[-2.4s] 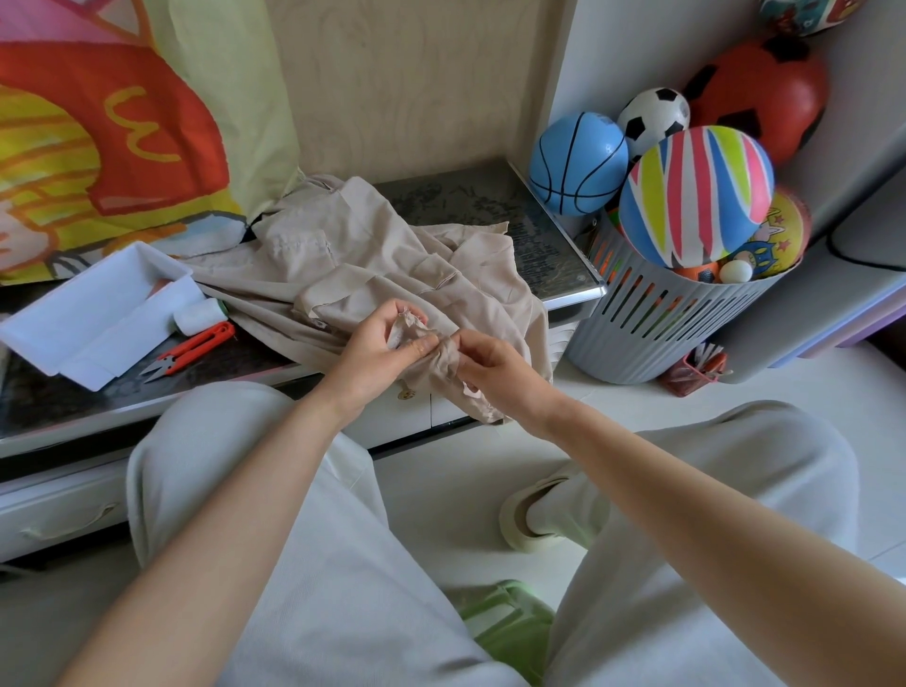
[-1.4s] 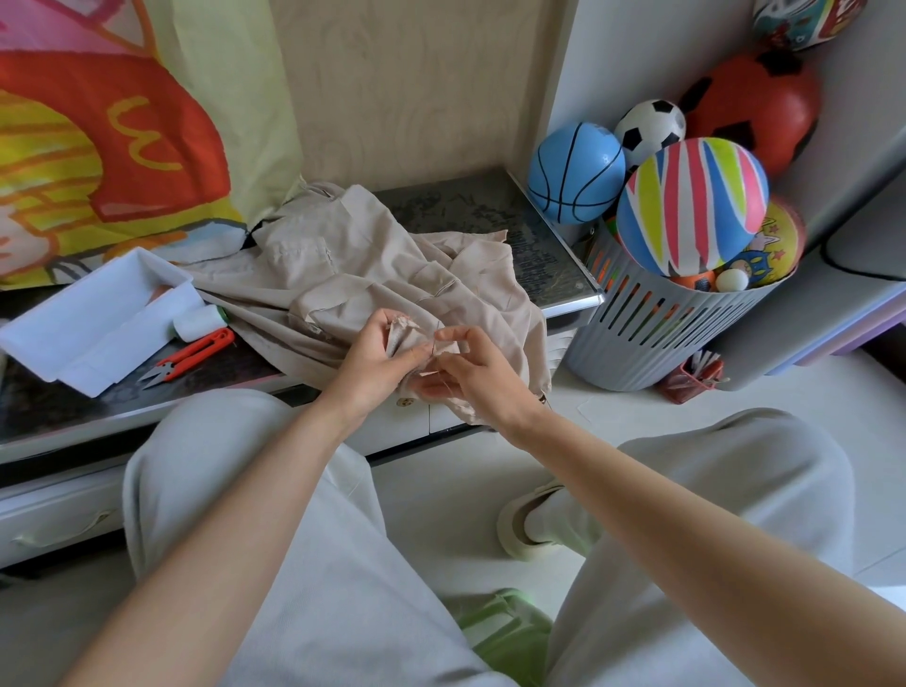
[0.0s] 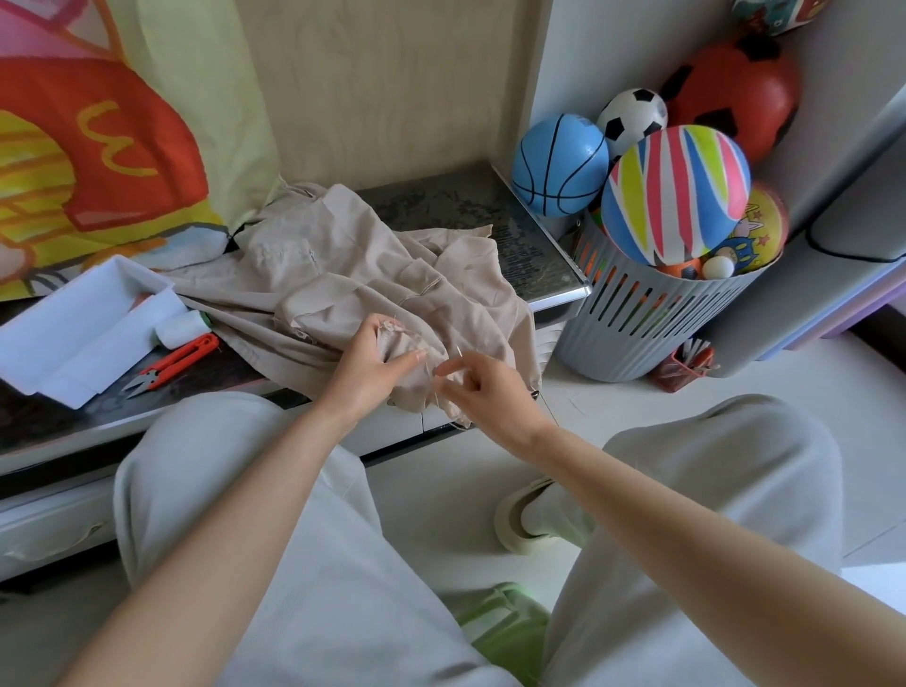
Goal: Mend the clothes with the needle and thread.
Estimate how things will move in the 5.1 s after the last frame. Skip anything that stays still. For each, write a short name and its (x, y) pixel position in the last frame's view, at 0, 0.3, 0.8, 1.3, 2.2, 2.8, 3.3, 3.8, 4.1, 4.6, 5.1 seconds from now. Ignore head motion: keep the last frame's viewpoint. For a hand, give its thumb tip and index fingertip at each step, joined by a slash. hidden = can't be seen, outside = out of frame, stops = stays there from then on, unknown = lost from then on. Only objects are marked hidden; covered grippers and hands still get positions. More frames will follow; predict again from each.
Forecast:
sewing needle with thread: (459, 354) (448, 359) (479, 370) (453, 355) (443, 359) (448, 336) (445, 373) (429, 353) (427, 357) (424, 351) (432, 351)
left hand: (422, 348)/(405, 329) (420, 348)/(400, 329) (419, 345)/(401, 325) (408, 348)/(404, 328) (427, 358)/(423, 358) (416, 345)/(412, 348) (416, 346)/(414, 346) (436, 360)/(434, 359) (429, 360)/(423, 354) (428, 346)/(418, 342) (431, 347)/(425, 344)
right hand: (436, 375)/(438, 376) (432, 374)/(438, 394) (472, 394)/(478, 405) (439, 368)/(448, 382) (441, 369)/(447, 375) (472, 360)/(443, 342) (452, 376)/(445, 385) (443, 361)/(434, 363) (439, 360)/(434, 366) (436, 364)/(426, 364) (427, 361)/(436, 376)

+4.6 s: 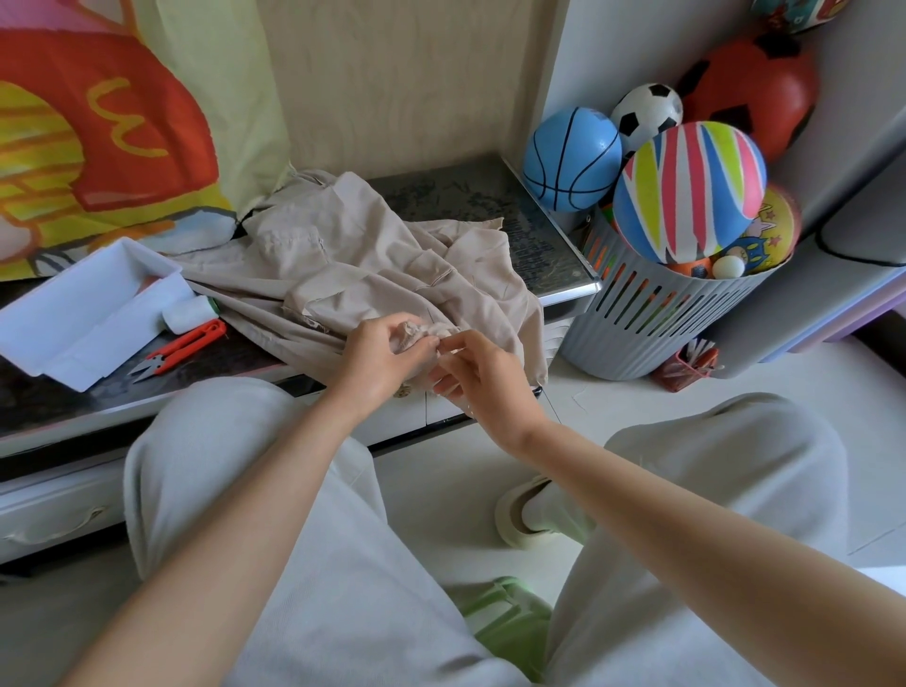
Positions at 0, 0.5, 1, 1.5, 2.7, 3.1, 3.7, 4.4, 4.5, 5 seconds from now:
sewing needle with thread: (436, 341) (445, 342) (452, 328) (526, 297) (464, 335) (488, 341) (458, 329) (458, 338) (466, 336) (464, 341)
left hand: (440, 337)/(430, 332) (443, 338)/(438, 335) (453, 352)/(450, 350) (437, 342)/(430, 348) (428, 327)/(429, 345) (427, 329)/(427, 345) (434, 335)/(440, 343) (434, 339)/(440, 328) (437, 342)/(434, 327) (435, 337)/(408, 357)
right hand: (448, 355)/(438, 355) (439, 352)/(448, 367) (445, 333)/(444, 359) (517, 315)/(496, 319) (447, 355)/(449, 366) (489, 346)/(494, 357) (440, 341)/(451, 363) (471, 340)/(461, 341) (446, 343)/(458, 365) (450, 357)/(477, 376)

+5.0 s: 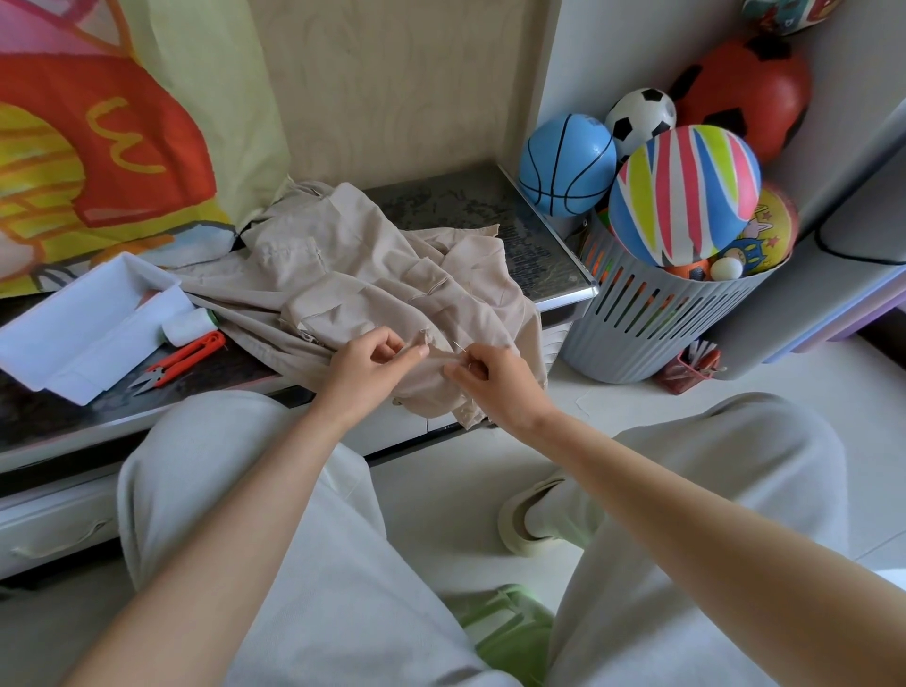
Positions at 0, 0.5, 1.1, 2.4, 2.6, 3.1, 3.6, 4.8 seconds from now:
sewing needle with thread: (460, 348) (458, 348) (458, 329) (449, 319) (444, 320) (435, 325) stops
left hand: (431, 345)/(404, 366) (416, 322)/(422, 344) (429, 343)/(433, 333) (436, 341)/(427, 346) (427, 333)/(431, 334) (424, 331)/(426, 326) (425, 332)/(430, 326) (404, 320)/(402, 314)
right hand: (446, 365)/(474, 384) (446, 359)/(464, 377) (423, 367)/(447, 352) (442, 345)/(452, 331) (433, 351)/(436, 334) (424, 339)/(435, 337) (429, 329)/(439, 337) (425, 323)/(430, 330)

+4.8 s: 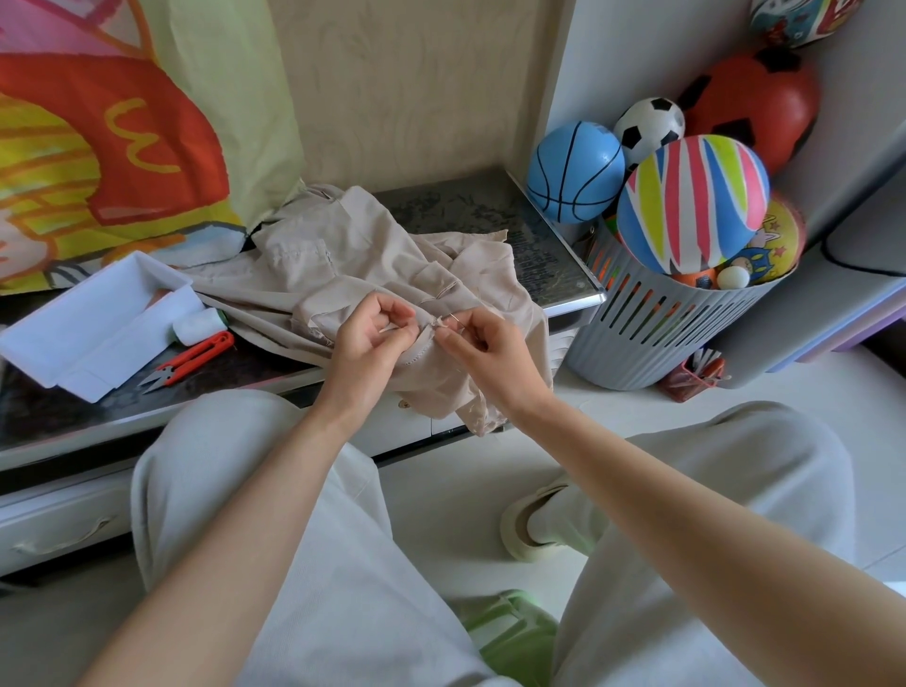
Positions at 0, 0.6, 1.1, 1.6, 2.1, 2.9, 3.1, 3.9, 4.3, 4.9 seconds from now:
sewing needle with thread: (443, 323) (445, 328) (461, 338) (465, 353) (450, 353) (450, 349) (448, 346) (429, 331) (421, 336) (476, 307)
left hand: (414, 324)/(413, 318) (447, 343)/(430, 313) (420, 332)/(429, 340) (443, 341)/(429, 359) (434, 337)/(435, 344) (429, 329)/(435, 333) (431, 331)/(441, 338) (418, 327)/(429, 327) (428, 342)/(422, 348) (418, 335)/(421, 337)
right hand: (435, 327)/(441, 335) (436, 332)/(440, 341) (439, 347)/(448, 358) (442, 370)/(474, 383) (456, 354)/(449, 359) (449, 353)/(445, 365) (443, 354)/(440, 369) (438, 336)/(434, 335) (422, 340)/(422, 341) (472, 318)/(473, 336)

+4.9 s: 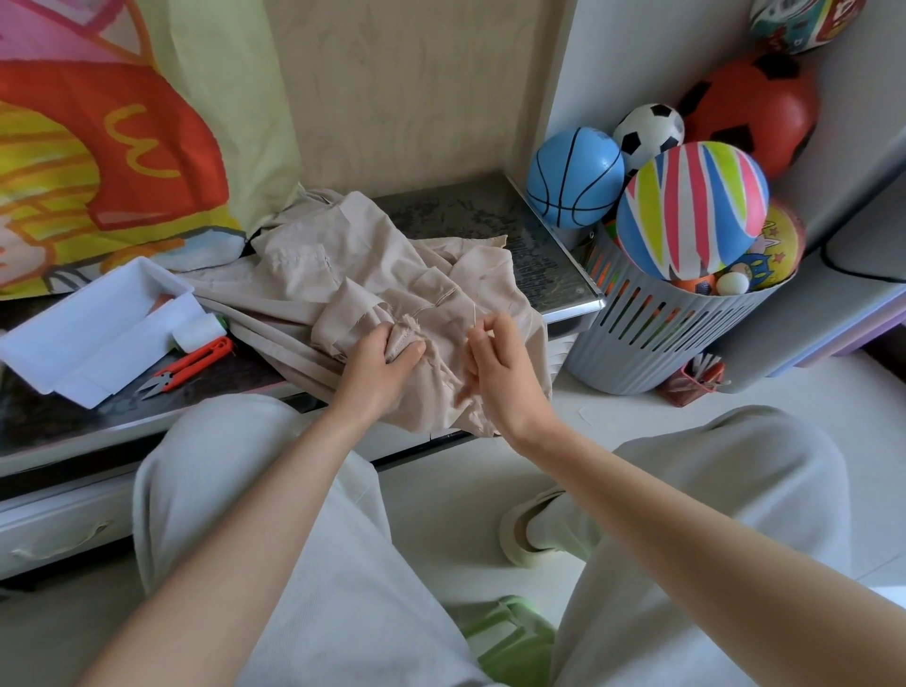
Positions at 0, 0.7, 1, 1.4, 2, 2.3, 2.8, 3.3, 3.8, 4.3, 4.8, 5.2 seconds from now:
sewing needle with thread: (474, 314) (524, 358) (453, 337) (452, 343) (455, 350) (456, 348) (435, 360) (429, 356) (422, 345) (423, 341) (437, 323) (501, 299)
left hand: (417, 342)/(419, 343) (411, 329)/(409, 328) (415, 332)/(418, 327) (414, 331)/(415, 327) (419, 330)/(420, 327) (417, 332)/(418, 332) (415, 331)/(409, 341) (400, 326)/(393, 341) (412, 336)/(420, 336) (411, 334)/(423, 330) (429, 345)/(447, 333) (426, 344)/(436, 354)
right hand: (471, 325)/(471, 343) (532, 366)/(521, 371) (457, 344)/(452, 353) (439, 361)/(442, 377) (441, 369)/(453, 359) (448, 365)/(451, 375) (454, 357)/(439, 373) (441, 357)/(437, 367) (424, 341)/(428, 351) (429, 355)/(430, 348) (441, 333)/(438, 355) (505, 303)/(493, 305)

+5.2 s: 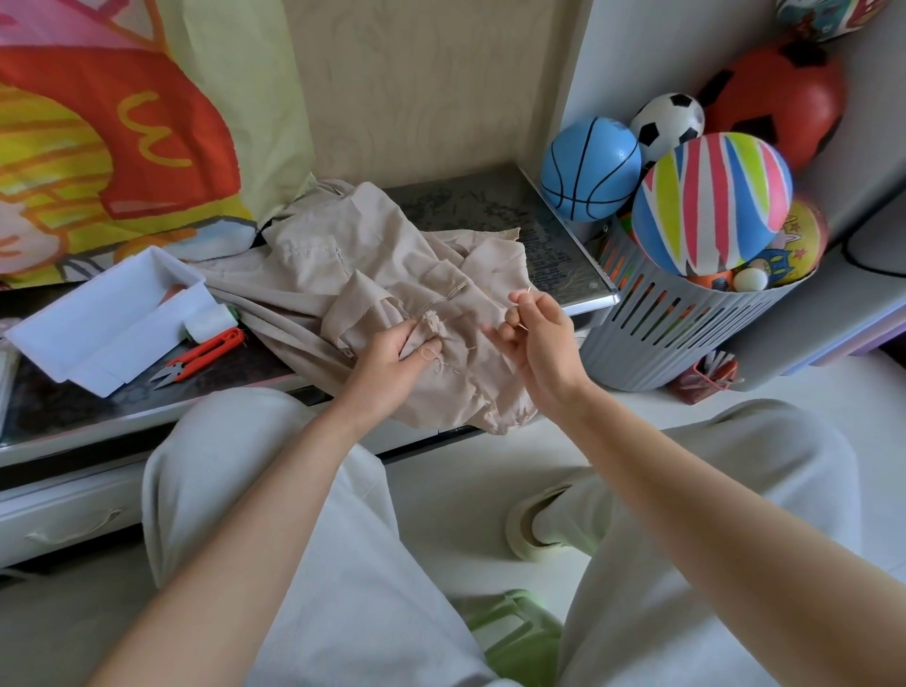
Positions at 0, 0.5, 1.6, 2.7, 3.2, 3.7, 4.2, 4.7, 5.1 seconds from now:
sewing needle with thread: (515, 293) (543, 378) (464, 347) (469, 347) (458, 336) (439, 332) (432, 333) (498, 336) (536, 391)
left hand: (439, 338)/(449, 349) (431, 329)/(437, 347) (432, 327)/(437, 344) (440, 341)/(455, 342) (439, 346)/(444, 357) (441, 341)/(442, 355) (431, 340)/(451, 343) (420, 331)/(414, 347) (427, 325)/(426, 342)
right hand: (519, 297)/(507, 299) (552, 379)/(538, 390) (461, 356)/(453, 365) (461, 359)/(456, 353) (463, 335)/(454, 342) (449, 346)/(434, 338) (439, 340)/(432, 340) (499, 342)/(497, 356) (544, 394)/(532, 396)

